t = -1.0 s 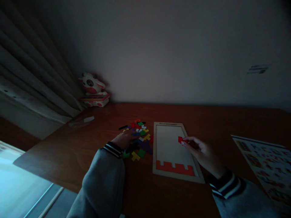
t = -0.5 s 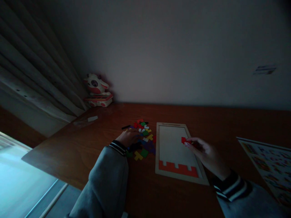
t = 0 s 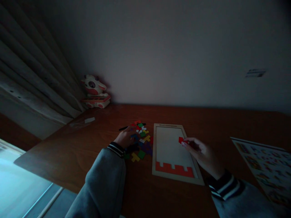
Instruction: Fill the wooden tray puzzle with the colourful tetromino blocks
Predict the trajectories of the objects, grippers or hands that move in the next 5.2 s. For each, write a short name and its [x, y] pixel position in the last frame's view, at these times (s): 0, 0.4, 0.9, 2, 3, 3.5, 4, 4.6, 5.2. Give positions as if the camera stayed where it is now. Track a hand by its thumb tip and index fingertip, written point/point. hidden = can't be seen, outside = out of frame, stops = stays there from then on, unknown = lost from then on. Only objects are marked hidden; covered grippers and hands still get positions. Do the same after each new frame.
blue puzzle block: [135, 137] [150, 141] [179, 150] [174, 149] [191, 166] [194, 172] stops
red puzzle block: [181, 140] [184, 139] [178, 141] hidden [158, 143] [158, 143] [165, 149] [169, 150] [177, 148]
red puzzle block: hidden hidden hidden hidden [157, 139] [157, 140] [161, 143] [166, 144] [163, 140]
left hand: [134, 137]/[139, 135] [145, 135]/[147, 130] [175, 153]/[178, 151] [167, 142]/[176, 144] [158, 133]/[162, 138] [158, 133]/[162, 138] [160, 134]/[168, 139] [167, 140]/[174, 140] [162, 134]/[167, 133]
right hand: [184, 144]/[183, 143] [187, 142]/[188, 137] [181, 146]/[175, 145] [179, 152]/[175, 149] [188, 161]/[188, 159] [188, 157]/[193, 163] [179, 152]/[178, 149] [174, 155]/[174, 151] [179, 153]/[178, 146]

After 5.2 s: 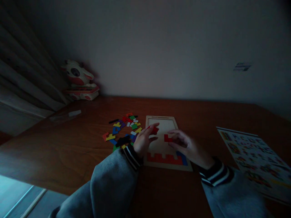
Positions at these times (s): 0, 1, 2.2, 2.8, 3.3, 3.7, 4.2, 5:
red puzzle block: [168, 138] [172, 150] [174, 155] stops
red puzzle block: [155, 131] [160, 141] [168, 143] [168, 144] [168, 145] [168, 141] [168, 144] [166, 151]
left hand: [153, 126]/[159, 124] [163, 142]/[164, 135] [167, 139]/[165, 137] [166, 154]/[165, 148] [163, 149]/[166, 145] [165, 146]/[165, 138] [166, 144]/[166, 143] [166, 144]/[163, 148]
right hand: [170, 143]/[168, 136] [170, 148]/[173, 149] [171, 146]/[167, 139] [168, 148]/[167, 144] [169, 143]/[167, 143] [170, 143]/[168, 139] [169, 145]/[165, 141] [166, 151]/[166, 149]

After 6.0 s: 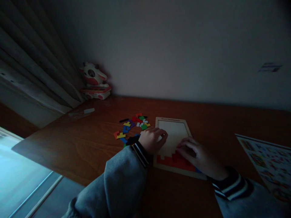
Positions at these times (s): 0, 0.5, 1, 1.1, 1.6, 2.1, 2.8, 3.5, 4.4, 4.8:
yellow puzzle block: [148, 131] [148, 131] [148, 131] [148, 131] [148, 131] [148, 131] hidden hidden hidden [155, 135]
left hand: [166, 136]/[166, 135] [138, 125]/[140, 120] [136, 122]/[136, 119] [136, 122]/[135, 119] [141, 125]/[141, 121] [144, 125]/[141, 120] [148, 130]/[151, 127] [150, 134]/[151, 132] [148, 131]/[148, 128] [159, 139]/[157, 135]
right hand: [179, 150]/[177, 150] [179, 150]/[177, 150] [179, 150]/[177, 150] [179, 150]/[177, 150] [179, 150]/[177, 150] [179, 150]/[177, 150] [179, 150]/[177, 150] [180, 149]/[178, 149] [190, 143]/[188, 141] [177, 136]/[175, 134]

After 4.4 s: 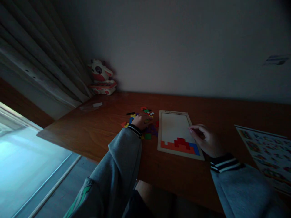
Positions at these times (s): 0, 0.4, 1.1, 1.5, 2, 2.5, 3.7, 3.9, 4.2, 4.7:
yellow puzzle block: hidden [159, 125] [168, 132] [171, 131] [169, 136] [166, 138] [166, 142] hidden hidden hidden
left hand: [152, 122]/[152, 120] [163, 127]/[161, 124] [171, 137]/[169, 131] [168, 130]/[167, 130] [167, 134]/[167, 133] [165, 134]/[165, 134] [168, 139]/[168, 139] [168, 139]/[169, 139] [170, 141]/[169, 141] [170, 141]/[171, 141]
right hand: [191, 131]/[189, 130] [179, 124]/[177, 123] [171, 134]/[169, 134] [176, 132]/[174, 132] [173, 134]/[171, 135] [170, 137]/[168, 138] [174, 132]/[174, 137] [173, 134]/[175, 140] [172, 134]/[176, 141] [176, 131]/[178, 139]

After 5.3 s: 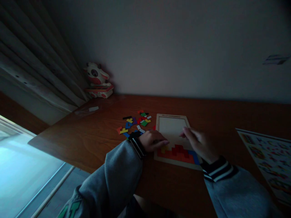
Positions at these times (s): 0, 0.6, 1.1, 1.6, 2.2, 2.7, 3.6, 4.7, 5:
yellow puzzle block: [130, 120] [130, 120] [130, 120] [130, 120] [148, 127] [172, 135] [172, 141] [171, 146] [171, 146]
left hand: [167, 144]/[169, 144] [165, 134]/[165, 135] [133, 118]/[133, 114] [134, 122]/[132, 119] [154, 128]/[153, 125] [170, 138]/[171, 139] [170, 141]/[170, 136] [170, 146]/[172, 140] [170, 145]/[173, 142]
right hand: [183, 129]/[180, 136] [174, 140]/[174, 143] [181, 132]/[180, 129] [181, 132]/[180, 130] [178, 133]/[177, 133] [178, 132]/[172, 132] [174, 137]/[173, 136] [178, 134]/[176, 137] [180, 132]/[178, 136]

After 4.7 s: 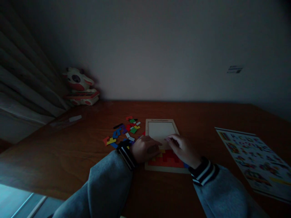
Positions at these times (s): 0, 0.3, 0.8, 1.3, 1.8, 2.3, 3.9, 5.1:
left hand: [160, 152]/[162, 146] [160, 152]/[163, 148] [160, 152]/[163, 150] [159, 151]/[163, 148] [134, 129]/[130, 125] [120, 132]/[120, 133] [124, 132]/[127, 128] [128, 134]/[129, 131]
right hand: [167, 139]/[165, 142] [169, 137]/[167, 141] [168, 138]/[166, 146] [178, 130]/[172, 133] [183, 127]/[179, 128] stops

